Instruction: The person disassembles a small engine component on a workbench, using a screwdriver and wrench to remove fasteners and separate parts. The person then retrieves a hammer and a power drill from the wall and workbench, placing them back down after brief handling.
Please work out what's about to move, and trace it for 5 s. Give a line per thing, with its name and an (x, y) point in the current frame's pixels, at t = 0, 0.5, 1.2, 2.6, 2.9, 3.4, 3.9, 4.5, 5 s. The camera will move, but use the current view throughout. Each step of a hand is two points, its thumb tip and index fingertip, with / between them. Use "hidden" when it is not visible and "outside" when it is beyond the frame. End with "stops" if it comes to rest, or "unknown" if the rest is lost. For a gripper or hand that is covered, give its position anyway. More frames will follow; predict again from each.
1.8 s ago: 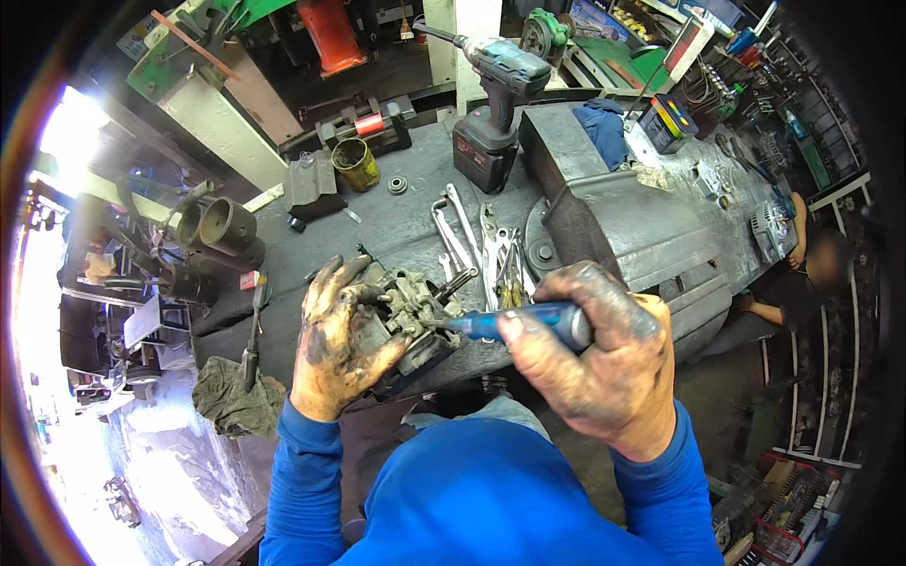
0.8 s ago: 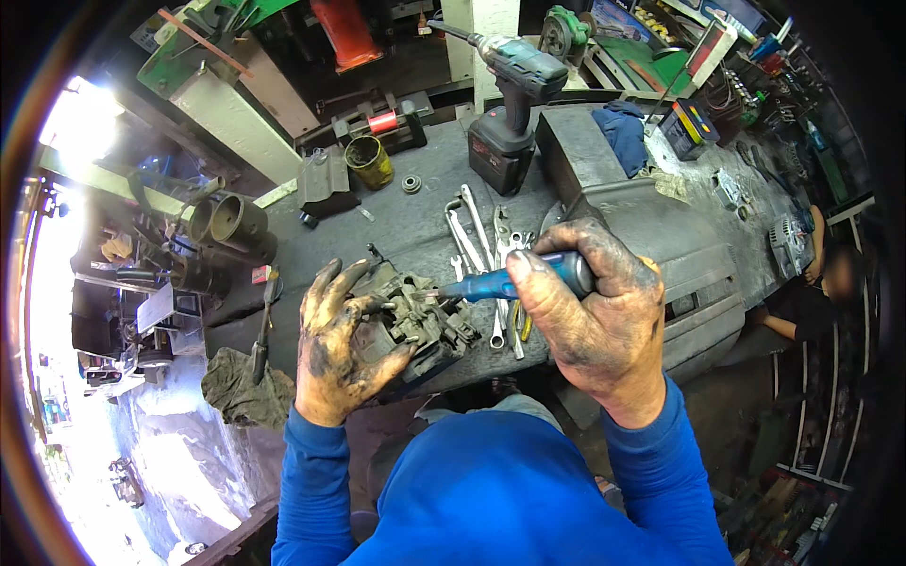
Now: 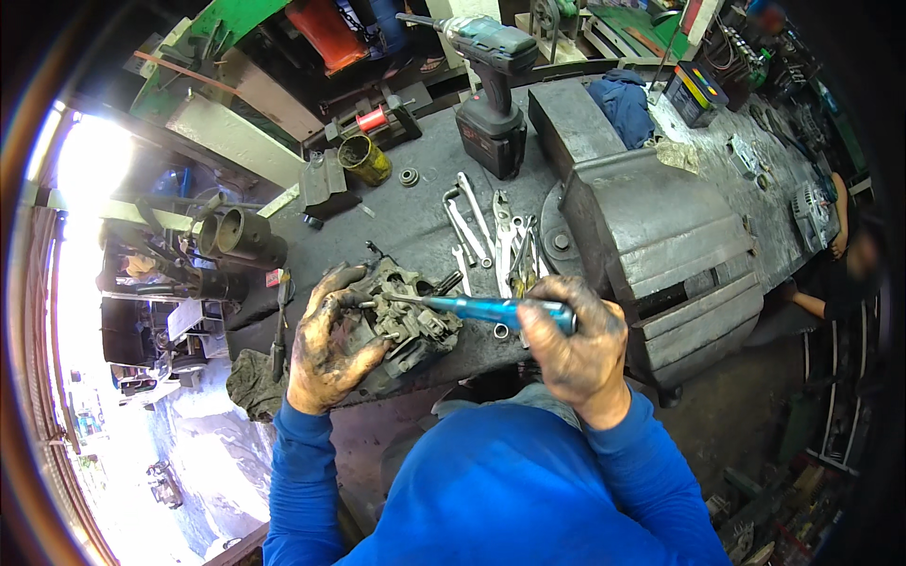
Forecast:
blue-handled screwdriver: (484, 310) (523, 335) (433, 424) (491, 368) (494, 356) (493, 353) (500, 366) (503, 356) (501, 322)
left hand: (386, 346)/(368, 302) (360, 321)/(360, 301) (375, 324)/(380, 297) (387, 326)/(396, 281) (383, 329)/(386, 280) (392, 329)/(381, 280) (375, 326)/(359, 288) (377, 309)/(371, 277) (367, 320)/(361, 289)
right hand: (514, 317)/(517, 299) (606, 343)/(624, 289) (453, 463)/(431, 464) (531, 411)/(536, 392) (536, 398)/(542, 376) (541, 395)/(542, 369) (548, 411)/(556, 390) (555, 396)/(562, 377) (554, 366)/(561, 346)

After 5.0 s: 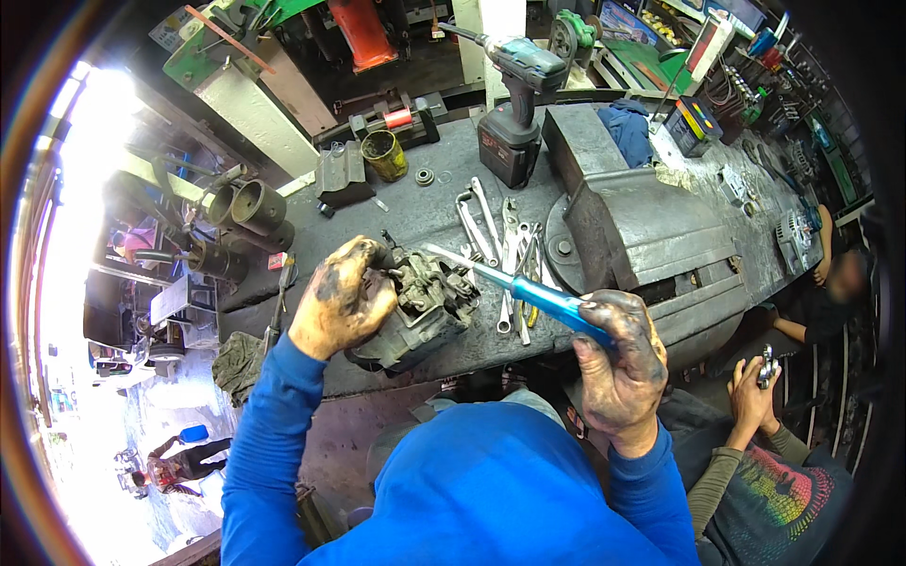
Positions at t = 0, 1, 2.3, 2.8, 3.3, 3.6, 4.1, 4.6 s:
blue-handled screwdriver: (529, 291) (509, 249) (435, 401) (410, 401) (408, 398) (419, 422) (547, 387) (550, 301)
left hand: (387, 296)/(382, 267) (387, 326)/(381, 295) (399, 298)/(414, 272) (416, 288)/(426, 266) (412, 283)/(428, 270) (418, 294)/(425, 266) (427, 301)/(425, 271) (407, 313)/(401, 280)
right hand: (573, 335)/(583, 312) (548, 278)/(538, 252) (447, 460)/(481, 464) (419, 436)/(432, 440) (414, 431)/(427, 433) (429, 476)/(440, 485) (565, 421)/(584, 414) (565, 320)/(578, 309)

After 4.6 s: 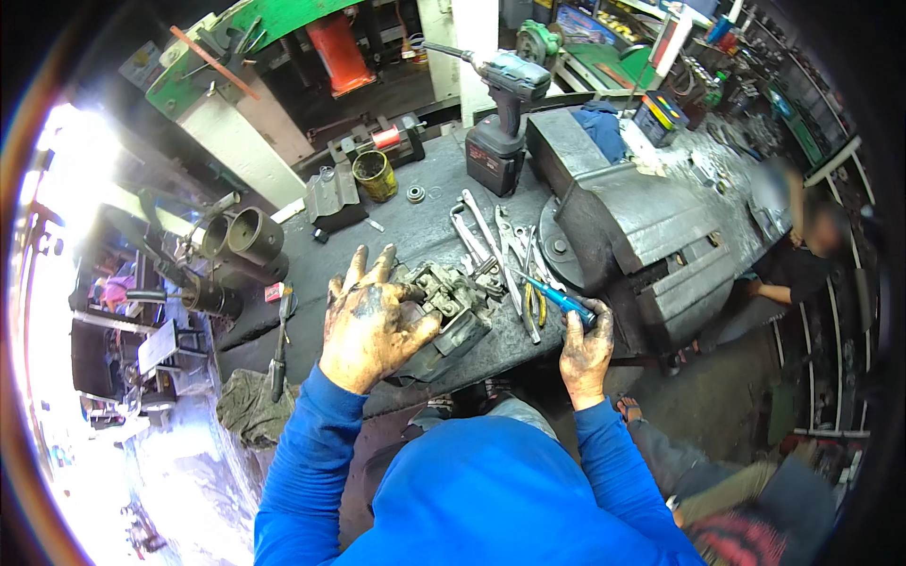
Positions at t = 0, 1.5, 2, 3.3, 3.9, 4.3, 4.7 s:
blue-handled screwdriver: (555, 297) (553, 281) (551, 281) (549, 277) (526, 275) (523, 259) (522, 267)
grey metal alternator: (439, 320) (440, 318) (441, 318) (444, 316) (444, 315) (442, 315) (420, 329)
left hand: (426, 325)/(415, 293) (420, 326)/(411, 302) (443, 329)/(404, 275) (442, 327)/(405, 274) (444, 328)/(406, 281) (447, 329)/(408, 277) (420, 292)/(434, 264)
right hand: (572, 313)/(583, 301) (574, 292)/(581, 279) (573, 294)/(581, 282) (573, 290)/(579, 280) (546, 294)/(551, 280) (534, 301)/(539, 285) (457, 328)/(473, 297)

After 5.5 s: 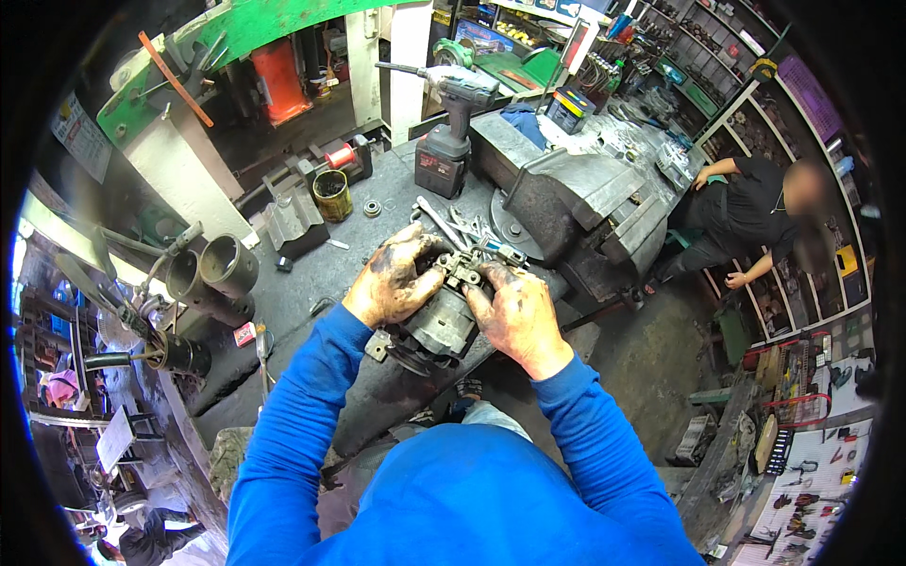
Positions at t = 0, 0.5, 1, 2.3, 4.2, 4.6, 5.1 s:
small metal brush holder: (460, 270) (458, 269) (458, 269) (449, 257) hidden (358, 315) (358, 315)
left hand: (439, 275)/(441, 250) (438, 272)/(438, 251) (438, 275)/(438, 251) (431, 279)/(433, 251) (345, 349)/(334, 327) (357, 360)/(335, 326) (341, 341)/(346, 320)
right hand: (471, 294)/(481, 273) (472, 294)/(481, 270) (473, 295)/(466, 273) (458, 274)/(465, 251) (544, 366)/(548, 354) (539, 350)/(542, 342) (485, 347)/(481, 319)

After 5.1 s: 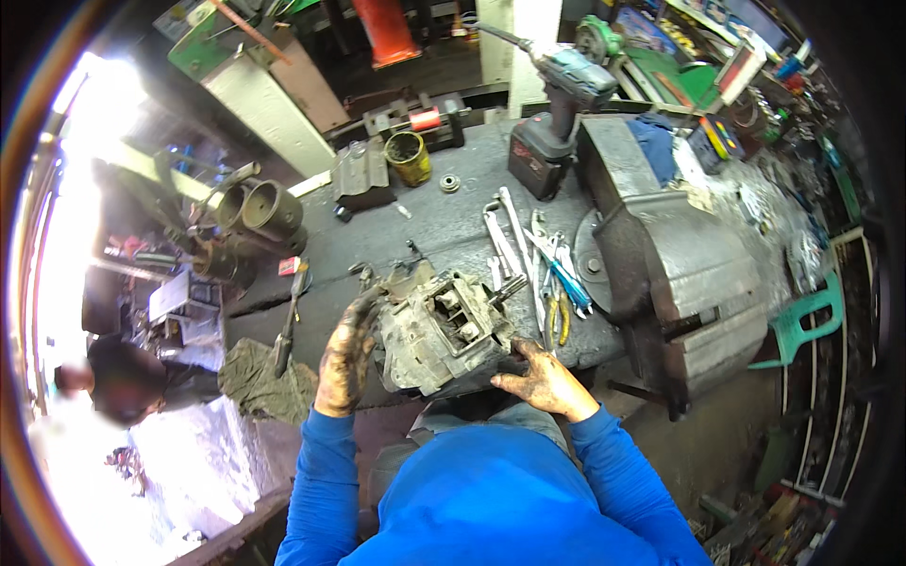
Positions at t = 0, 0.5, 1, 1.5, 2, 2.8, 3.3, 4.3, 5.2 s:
grey metal alternator: (439, 331) (438, 335) (443, 332) (442, 316) (428, 319) (425, 322) (425, 326) (420, 306) hidden
left hand: (338, 324)/(367, 297) (364, 310)/(394, 303) (400, 287)/(417, 282) (350, 293)/(400, 274) (352, 307)/(392, 281) (353, 325)/(382, 300) (366, 362)/(381, 332) (430, 381)/(363, 327) (634, 449)/(646, 428)
right hand: (496, 381)/(513, 347) (474, 403)/(475, 368) (454, 397)/(454, 358) (469, 386)/(477, 294) (467, 382)/(478, 266) (464, 384)/(463, 276) (497, 361)/(496, 278) (574, 483)/(588, 474) (601, 537)/(594, 540)

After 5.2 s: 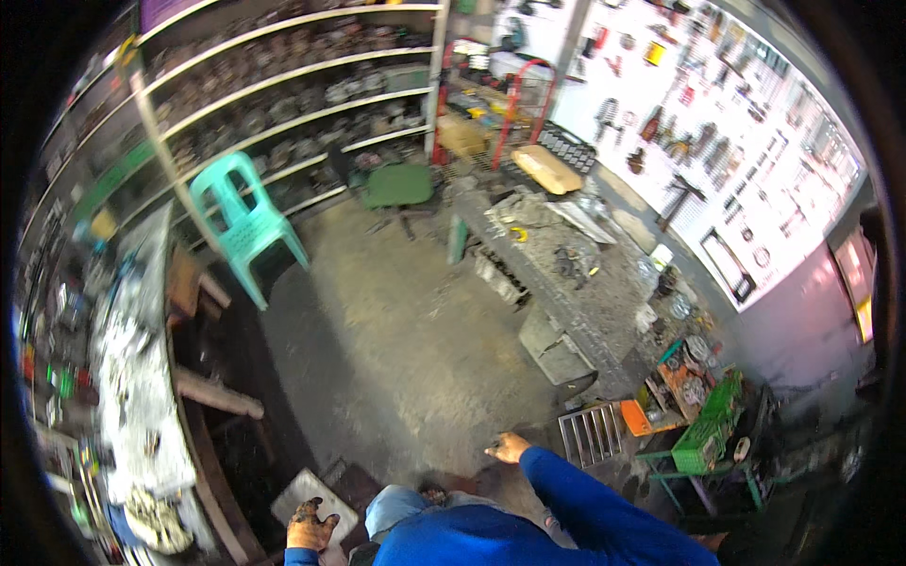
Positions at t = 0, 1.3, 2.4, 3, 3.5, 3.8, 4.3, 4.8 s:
left hand: (334, 519)/(315, 503) (408, 243)/(406, 250) (482, 216)/(477, 222) (508, 226)/(502, 232) (530, 227)/(525, 233) (528, 234)/(524, 240) (527, 242)/(522, 246) (521, 243)/(515, 247)
right hand: (482, 453)/(494, 445) (519, 315)/(522, 324) (506, 333)/(503, 346) (667, 340)/(665, 342) (760, 192)/(759, 199) (768, 181)/(775, 191) (770, 179)/(769, 186) (765, 172)/(763, 177)

